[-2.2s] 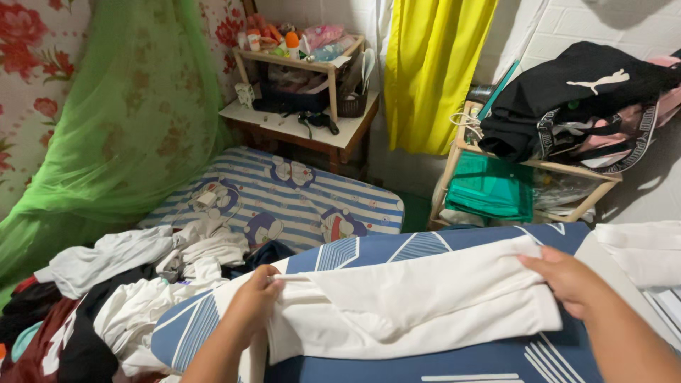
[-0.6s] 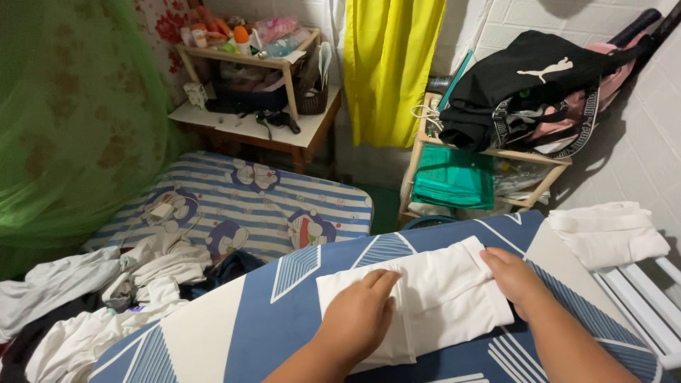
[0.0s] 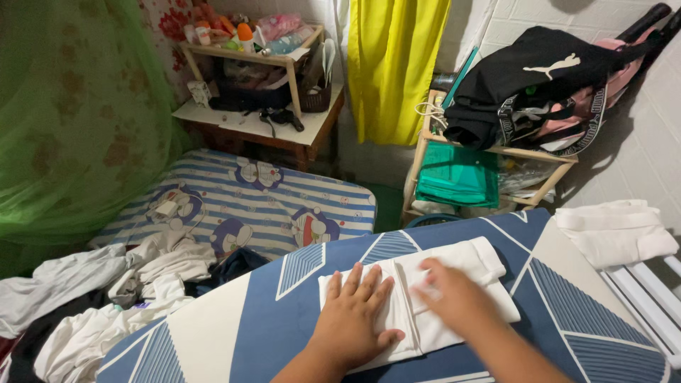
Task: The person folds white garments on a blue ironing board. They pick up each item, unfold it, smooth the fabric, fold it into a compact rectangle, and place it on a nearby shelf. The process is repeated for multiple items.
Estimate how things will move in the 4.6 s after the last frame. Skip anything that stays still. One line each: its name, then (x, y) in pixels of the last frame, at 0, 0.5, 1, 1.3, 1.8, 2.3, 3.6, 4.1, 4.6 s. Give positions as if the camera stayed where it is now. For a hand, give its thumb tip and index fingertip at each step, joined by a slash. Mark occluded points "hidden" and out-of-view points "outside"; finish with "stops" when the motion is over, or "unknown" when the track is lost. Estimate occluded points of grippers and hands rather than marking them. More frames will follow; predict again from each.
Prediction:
white pants: (415, 300) (415, 306) (412, 300) (378, 319) (395, 317) (392, 308) (431, 309) (425, 306) (373, 298)
left hand: (400, 335)/(386, 279) (378, 305)/(371, 267) (326, 281)/(318, 274) (294, 283)/(296, 262) (356, 324)/(366, 299) (303, 283)/(329, 265) (451, 362)/(428, 276) (443, 360)/(421, 274) (355, 259)/(371, 273)
right hand: (417, 287)/(422, 266) (406, 296)/(400, 279) (337, 356)/(332, 348) (309, 361)/(310, 351) (397, 353)/(401, 335) outside/(343, 359) (434, 293)/(444, 274) (425, 293)/(439, 274) (404, 301)/(397, 301)

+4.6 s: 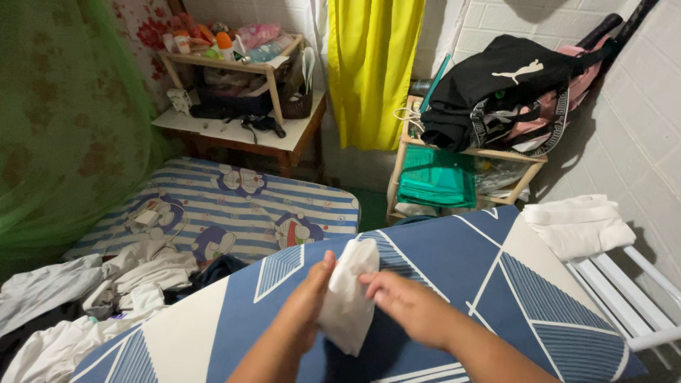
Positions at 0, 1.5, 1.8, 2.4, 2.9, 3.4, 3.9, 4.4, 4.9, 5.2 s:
white pants: (349, 296) (570, 240) (579, 242) (575, 236) (574, 241) (570, 252) (578, 257) (637, 289) (577, 249) (577, 250)
left hand: (331, 259)/(348, 272) (506, 266)/(494, 236) (500, 275)/(495, 246) (459, 267)/(450, 232) (461, 261)/(450, 232) (459, 257)/(450, 232) (459, 258)/(450, 231) (463, 267)/(457, 238) (461, 266)/(452, 236) (442, 270)/(434, 240)
right hand: (378, 297)/(372, 298) (607, 233)/(603, 219) (610, 240)/(610, 234) (549, 233)/(568, 210) (590, 243)/(568, 217) (593, 255)/(570, 237) (598, 271)/(573, 234) (619, 262)/(635, 234) (605, 231)/(624, 226) (563, 255)/(572, 233)

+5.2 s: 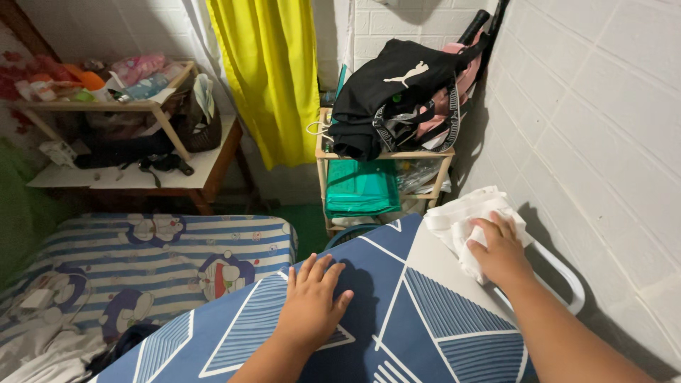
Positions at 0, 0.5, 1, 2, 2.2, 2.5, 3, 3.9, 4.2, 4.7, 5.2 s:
white pants: (481, 238) (487, 245) (478, 230) (478, 224) (476, 223) (470, 242) stops
left hand: (350, 294)/(341, 262) (342, 292)/(334, 266) (363, 284)/(355, 246) (378, 285)/(366, 250) (378, 285)/(364, 249) (354, 276)/(341, 238) (243, 311)/(221, 272) outside outside outside outside
right hand: (471, 245)/(475, 222) (503, 246)/(494, 238) (480, 223)/(483, 218) (442, 240)/(471, 212) (443, 241)/(471, 213) (438, 227)/(471, 196) (307, 270)/(316, 219) outside outside outside outside

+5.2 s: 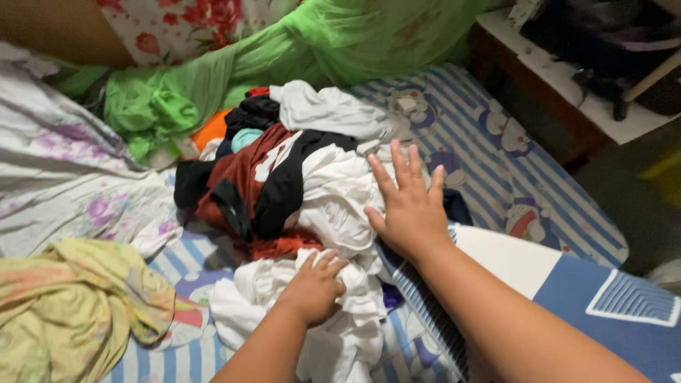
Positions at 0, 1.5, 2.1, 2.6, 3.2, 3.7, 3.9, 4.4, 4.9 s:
white shorts: (303, 314) (462, 179) outside outside outside outside outside outside outside
left hand: (335, 311)/(338, 296) (427, 154)/(447, 120) (559, 116)/(564, 109) (552, 287)/(562, 266) (563, 208)/(569, 219) outside outside (656, 218)/(669, 224) (643, 188)/(616, 169)
right hand: (367, 214)/(372, 157) (518, 129)/(527, 99) outside outside outside outside outside outside outside

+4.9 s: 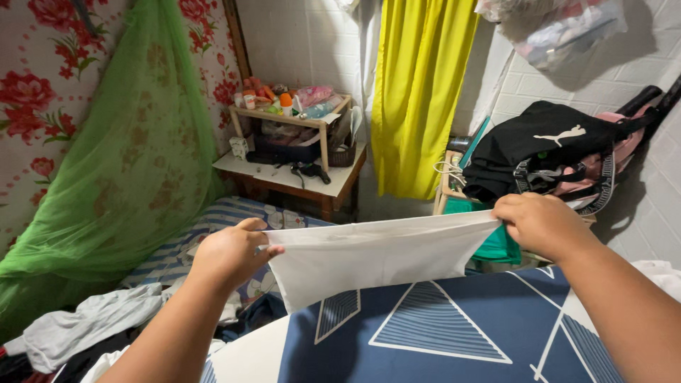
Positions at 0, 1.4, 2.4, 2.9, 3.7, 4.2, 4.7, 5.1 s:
white shorts: (378, 255) (369, 241) (359, 278) (306, 258) (284, 243) (259, 237) (410, 309) (388, 310)
left hand: (276, 249)/(267, 244) (229, 206)/(230, 205) (344, 226)/(339, 210) (284, 201)/(285, 188) (226, 209)/(227, 178) (225, 214)/(224, 198) (335, 332)/(335, 307) (282, 353)/(290, 327)
right hand: (511, 223)/(500, 217) (512, 180)/(508, 178) (365, 249)/(358, 223) (315, 308)/(292, 299) (329, 181)/(323, 171) (318, 193)/(309, 189) (512, 300)/(500, 280) (475, 323)/(487, 315)

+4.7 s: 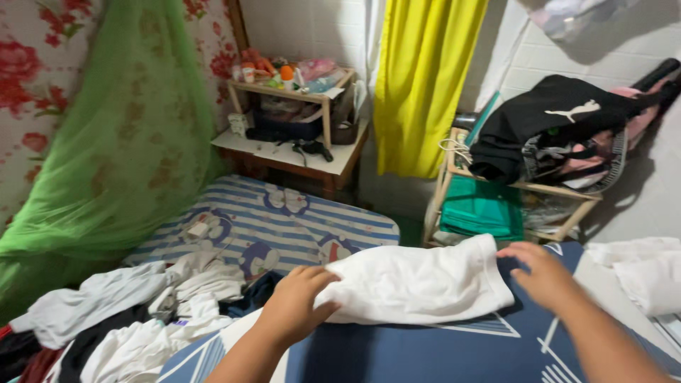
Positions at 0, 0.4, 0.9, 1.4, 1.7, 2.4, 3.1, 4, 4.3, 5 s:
white shorts: (415, 283) (391, 285) (389, 283) (392, 284) (388, 284) (386, 283) (386, 281) (386, 257) (389, 247) (403, 314)
left hand: (340, 306)/(340, 282) (288, 328)/(295, 303) (278, 318)/(277, 311) (274, 319)/(274, 309) (276, 318)/(276, 309) (278, 317)/(277, 309) (277, 318)/(276, 309) (255, 263)/(259, 253) (244, 218)/(247, 205) (293, 381)/(297, 376)
right hand: (512, 274)/(502, 255) (476, 296)/(488, 289) (487, 297)/(495, 305) (505, 283)/(505, 285) (492, 277)/(490, 272) (475, 299)/(488, 299) (485, 277)/(492, 274) (516, 239)/(513, 229) (539, 194)/(527, 196) (531, 336)/(527, 331)

